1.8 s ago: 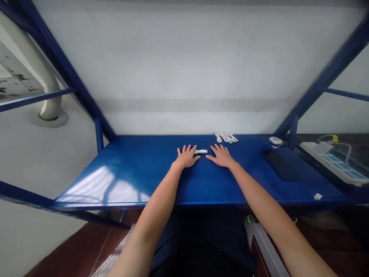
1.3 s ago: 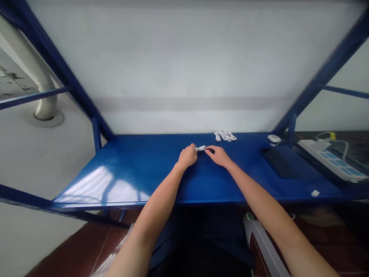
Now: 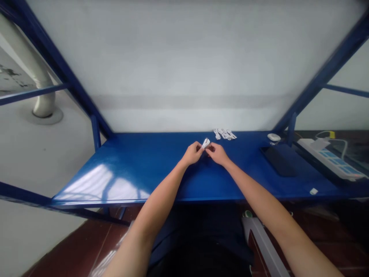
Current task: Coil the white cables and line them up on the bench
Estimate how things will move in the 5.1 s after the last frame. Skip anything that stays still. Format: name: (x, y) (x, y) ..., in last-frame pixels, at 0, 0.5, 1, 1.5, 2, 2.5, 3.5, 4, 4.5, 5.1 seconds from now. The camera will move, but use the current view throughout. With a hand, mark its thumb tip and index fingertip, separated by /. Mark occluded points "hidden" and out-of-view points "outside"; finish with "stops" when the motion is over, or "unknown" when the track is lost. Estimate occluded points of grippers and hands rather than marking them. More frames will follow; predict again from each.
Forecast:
coiled white cable: (205, 145) (201, 147) (203, 147) (205, 146) (204, 147) (204, 145) (205, 148) (197, 145) (156, 141) (159, 142)
left hand: (204, 149)/(202, 149) (204, 146)/(202, 148) (207, 146)/(203, 148) (208, 147)/(204, 148) (207, 146)/(204, 147) (207, 145)/(205, 147) (207, 149)/(205, 152) (195, 148)/(198, 149) (154, 145)/(156, 143) (160, 145)/(161, 138)
right hand: (205, 150)/(206, 151) (204, 148)/(205, 148) (204, 148)/(205, 148) (206, 147)/(207, 147) (205, 148)/(207, 148) (206, 146)/(207, 147) (208, 147)/(208, 148) (226, 141)/(225, 141) (245, 149)/(246, 146) (215, 138)/(218, 137)

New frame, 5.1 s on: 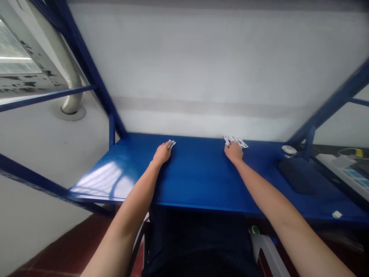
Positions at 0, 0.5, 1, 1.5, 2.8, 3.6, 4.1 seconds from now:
coiled white cable: (227, 141) (218, 147) (198, 150) (204, 152) (208, 151) (206, 149) (208, 148)
left hand: (170, 148)/(171, 141) (197, 151)/(199, 151) (202, 149)/(203, 151) (207, 150)/(205, 157) (207, 153)/(204, 158) (205, 147)/(204, 154) (206, 148)/(205, 154)
right hand: (226, 145)/(228, 144) (220, 148)/(219, 150) (204, 154)/(202, 154) (207, 154)/(205, 154) (207, 153)/(209, 154) (208, 151)/(208, 153) (209, 150)/(209, 151)

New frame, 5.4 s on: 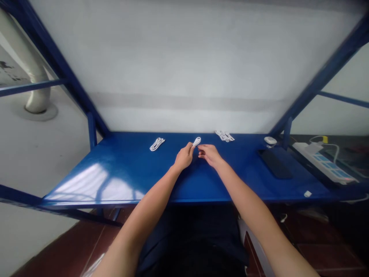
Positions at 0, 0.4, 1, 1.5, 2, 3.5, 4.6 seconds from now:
coiled white cable: (195, 144) (194, 144) (191, 143) (193, 144) (194, 145) (194, 147) (173, 144)
left hand: (194, 147)/(195, 149) (192, 147)/(193, 149) (192, 143)/(191, 149) (194, 143)/(193, 150) (196, 143)/(195, 150) (195, 146)/(193, 155) (177, 147)/(176, 139)
right hand: (196, 147)/(198, 146) (196, 147)/(195, 147) (195, 148)/(192, 149) (195, 148)/(195, 148) (197, 147)/(197, 149) (198, 148)/(197, 149) (235, 144)/(235, 142)

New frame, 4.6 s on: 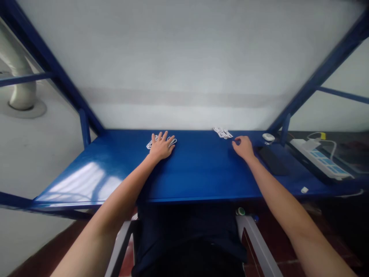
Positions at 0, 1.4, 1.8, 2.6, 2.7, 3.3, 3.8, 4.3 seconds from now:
coiled white cable: (170, 142) (158, 139) stops
coiled white cable: (219, 132) (193, 142) (195, 143) (195, 147) (195, 148) (194, 145) (195, 148) (195, 144)
left hand: (175, 145)/(174, 136) (195, 140)/(198, 144) (198, 143)/(197, 147) (199, 146)/(196, 151) (199, 148)/(196, 151) (197, 144)/(196, 148) (198, 149)/(195, 153) (199, 143)/(197, 147)
right hand: (233, 142)/(233, 140) (199, 148)/(199, 149) (200, 148)/(200, 149) (202, 147)/(199, 148) (202, 147)/(199, 148) (202, 145)/(200, 149) (201, 147)/(203, 149) (202, 145)/(203, 147)

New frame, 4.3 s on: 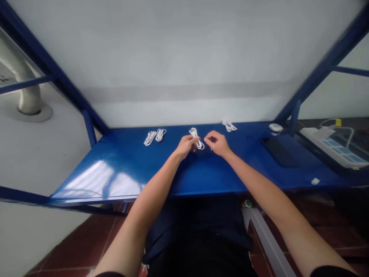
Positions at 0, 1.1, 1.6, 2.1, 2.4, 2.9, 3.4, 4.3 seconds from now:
coiled white cable: (160, 135) (160, 135) (160, 135) (160, 135) (160, 135) (160, 135) (155, 133) (151, 134)
coiled white cable: (197, 138) (194, 147) (180, 139) (178, 135) (173, 133) (173, 133) (161, 132) (158, 133)
left hand: (201, 137)/(199, 142) (198, 148)/(194, 153) (185, 141)/(179, 136) (181, 135)/(177, 129) (173, 133)/(168, 126) (179, 136)/(179, 131) (172, 136)/(167, 130) (195, 146)/(196, 144)
right hand: (205, 139)/(206, 141) (228, 129)/(228, 129) (262, 137)/(260, 137) (249, 138)/(247, 137) (244, 135)/(242, 133) (218, 131)/(220, 127) (220, 131)/(221, 128) (223, 130)/(223, 129)

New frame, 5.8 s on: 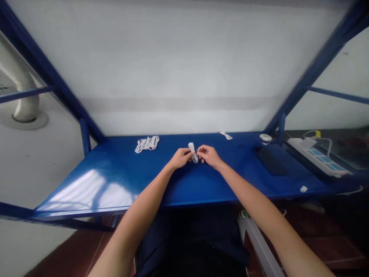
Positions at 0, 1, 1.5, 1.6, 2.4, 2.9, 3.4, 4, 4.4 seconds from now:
coiled white cable: (193, 152) (192, 151) (193, 149) (193, 149) (195, 151) (195, 153) (184, 153) (163, 140) (162, 138)
left hand: (196, 153)/(196, 156) (195, 150)/(194, 153) (197, 148)/(195, 151) (196, 148)/(196, 151) (197, 150)/(196, 154) (193, 155)/(193, 161) (182, 156)/(182, 160) (169, 145)/(166, 141) (169, 143)/(168, 134)
right hand: (196, 153)/(198, 153) (197, 152)/(195, 155) (198, 149)/(198, 150) (197, 149)/(198, 150) (199, 150)/(200, 151) (200, 150)/(200, 151) (218, 142)/(218, 142) (239, 144)/(241, 139) (218, 141)/(218, 137)

